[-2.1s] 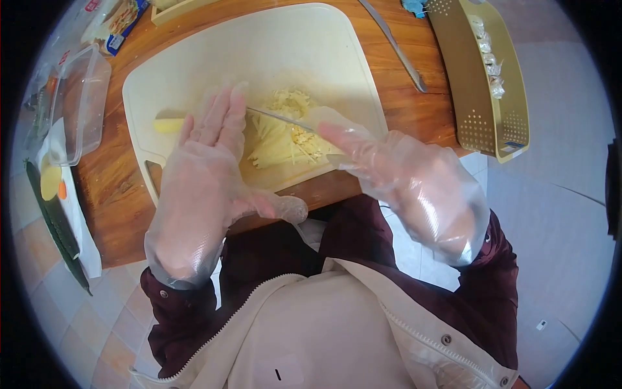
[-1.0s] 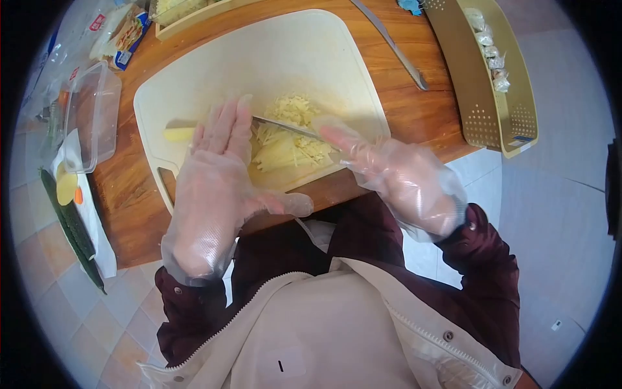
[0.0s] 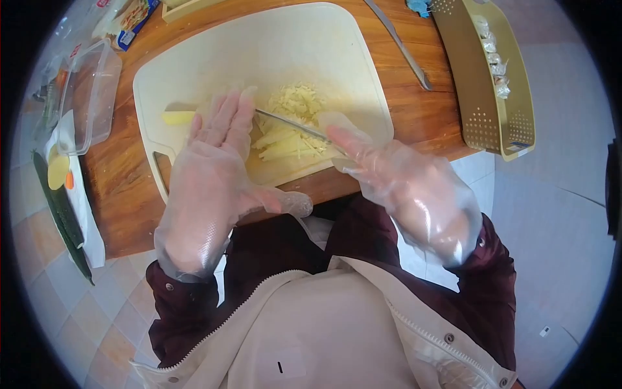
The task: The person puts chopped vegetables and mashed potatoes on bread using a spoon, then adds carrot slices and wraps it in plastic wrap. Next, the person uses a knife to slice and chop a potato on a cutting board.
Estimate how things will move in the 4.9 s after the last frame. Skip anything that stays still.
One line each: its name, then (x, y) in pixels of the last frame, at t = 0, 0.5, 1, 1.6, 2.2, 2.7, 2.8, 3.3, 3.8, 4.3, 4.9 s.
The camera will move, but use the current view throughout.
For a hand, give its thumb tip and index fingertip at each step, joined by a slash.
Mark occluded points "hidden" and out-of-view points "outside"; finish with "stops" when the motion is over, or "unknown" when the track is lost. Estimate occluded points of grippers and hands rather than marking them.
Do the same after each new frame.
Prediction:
kitchen knife with pale handle: (303, 128) (305, 135) (301, 142) (301, 139) (305, 140) (302, 140) (301, 144) (303, 123) (324, 141) (323, 115) (305, 119)
left hand: (279, 206)/(242, 97) (277, 205)/(243, 95) (275, 202)/(240, 97) (263, 200)/(235, 101) (258, 195)/(235, 96) (257, 198)/(236, 94) (256, 200)/(236, 96) (272, 223)/(229, 139) (302, 229)/(307, 168) (306, 208)/(297, 140) (224, 149)/(228, 86)
right hand: (360, 179)/(338, 136) (354, 182)/(339, 137) (354, 205)/(334, 140) (348, 186)/(333, 139) (355, 195)/(342, 131) (348, 195)/(342, 143) (346, 198)/(339, 145) (362, 154)/(341, 122) (381, 170)/(358, 141) (377, 156)/(356, 119) (352, 163)/(339, 114)

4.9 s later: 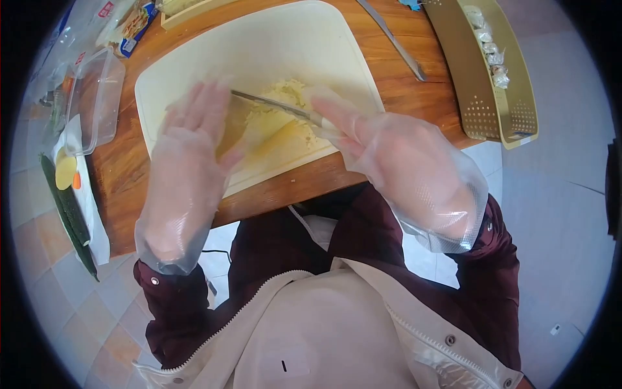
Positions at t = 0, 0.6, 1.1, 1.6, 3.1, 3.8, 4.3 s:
kitchen knife with pale handle: (294, 111) (295, 116) (288, 117) (287, 117) (275, 133) (275, 127) (265, 130)
left hand: (220, 144)/(221, 84) (213, 133)/(231, 84) (204, 134)/(227, 86) (205, 134)/(225, 85) (200, 135)/(223, 86) (196, 131)/(216, 79) (195, 135)/(208, 90)
right hand: (340, 151)/(327, 105) (343, 152)/(338, 131) (334, 168)/(328, 122) (337, 174)/(322, 124) (318, 185)/(309, 139) (310, 185)/(305, 135) (301, 190)/(298, 135)

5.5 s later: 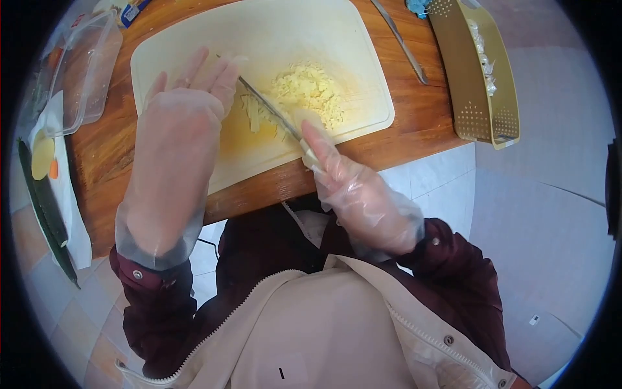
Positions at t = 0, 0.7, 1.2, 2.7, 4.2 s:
kitchen knife with pale handle: (286, 123) (282, 126) (279, 123) (302, 118) (317, 115)
left hand: (199, 111)/(236, 57) (191, 117)/(235, 59) (190, 112)/(230, 59) (196, 120)/(239, 69) (225, 104)/(261, 59)
right hand: (313, 184)/(310, 133) (308, 180)/(309, 128) (309, 177)/(308, 124) (351, 178)/(332, 131) (359, 166)/(345, 127)

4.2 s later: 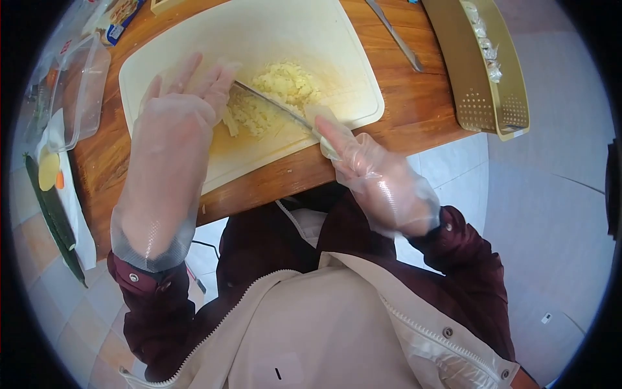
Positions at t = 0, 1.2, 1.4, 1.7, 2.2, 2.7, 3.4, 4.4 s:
kitchen knife with pale handle: (292, 114) (277, 112) (295, 119) (342, 130) (344, 140) (348, 102) (259, 112) (250, 121)
left hand: (195, 114)/(227, 64) (170, 148)/(181, 108) (208, 147)/(193, 118) (222, 145)/(201, 114) (238, 148)/(211, 110) (237, 150)/(221, 104) (171, 122)/(171, 96) (177, 123)/(197, 76)
right hand: (338, 166)/(324, 124) (332, 173)/(316, 119) (352, 184)/(339, 135) (413, 188)/(393, 144) (415, 165)/(389, 139) (423, 149)/(393, 114) (330, 173)/(305, 112) (304, 186)/(287, 117)

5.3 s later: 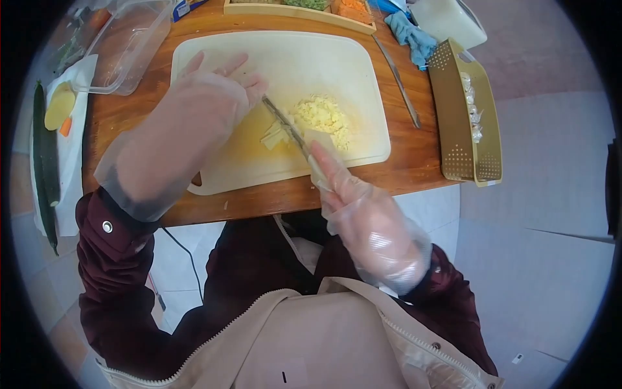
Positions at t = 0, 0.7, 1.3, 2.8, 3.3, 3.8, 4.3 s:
kitchen knife with pale handle: (294, 133) (283, 137) (278, 138) (275, 145) (280, 143) (315, 153) (352, 123)
left hand: (227, 117)/(260, 83) (217, 129)/(252, 82) (207, 122)/(246, 86) (208, 117)/(249, 84) (186, 110)/(216, 68) (181, 96)/(203, 54) (212, 139)/(216, 108)
right hand: (327, 196)/(313, 148) (307, 201)/(304, 150) (305, 212)/(300, 151) (297, 213)/(295, 154) (320, 208)/(311, 160) (371, 199)/(346, 164) (407, 168)/(381, 141)

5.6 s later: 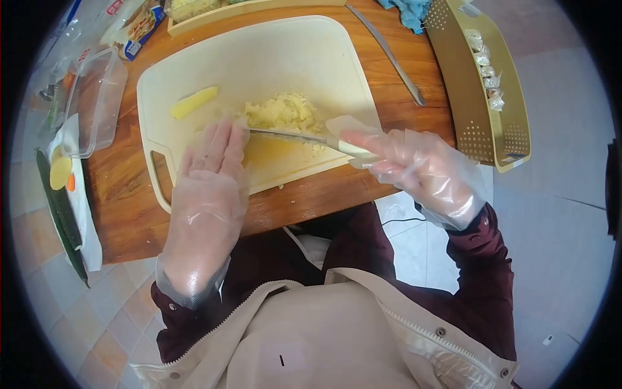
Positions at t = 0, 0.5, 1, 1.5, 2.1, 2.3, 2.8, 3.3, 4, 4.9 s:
kitchen knife with pale handle: (303, 137) (299, 143) (302, 142) (305, 136) (322, 121) (313, 118) (308, 113) (314, 135) (308, 135) (305, 136)
left hand: (229, 176)/(234, 125) (217, 172)/(231, 125) (215, 173)/(231, 129) (241, 181)/(261, 136) (279, 185)/(291, 128) (276, 182)/(290, 130) (257, 174)/(279, 126) (219, 167)/(229, 113) (218, 168)/(233, 121) (212, 163)/(227, 121)
right hand: (375, 174)/(353, 133) (375, 182)/(348, 143) (370, 176)/(349, 152) (368, 163)/(349, 132) (392, 158)/(365, 119) (384, 156)/(359, 115) (378, 153)/(355, 108) (385, 171)/(369, 146) (385, 173)/(359, 148) (374, 161)/(374, 149)

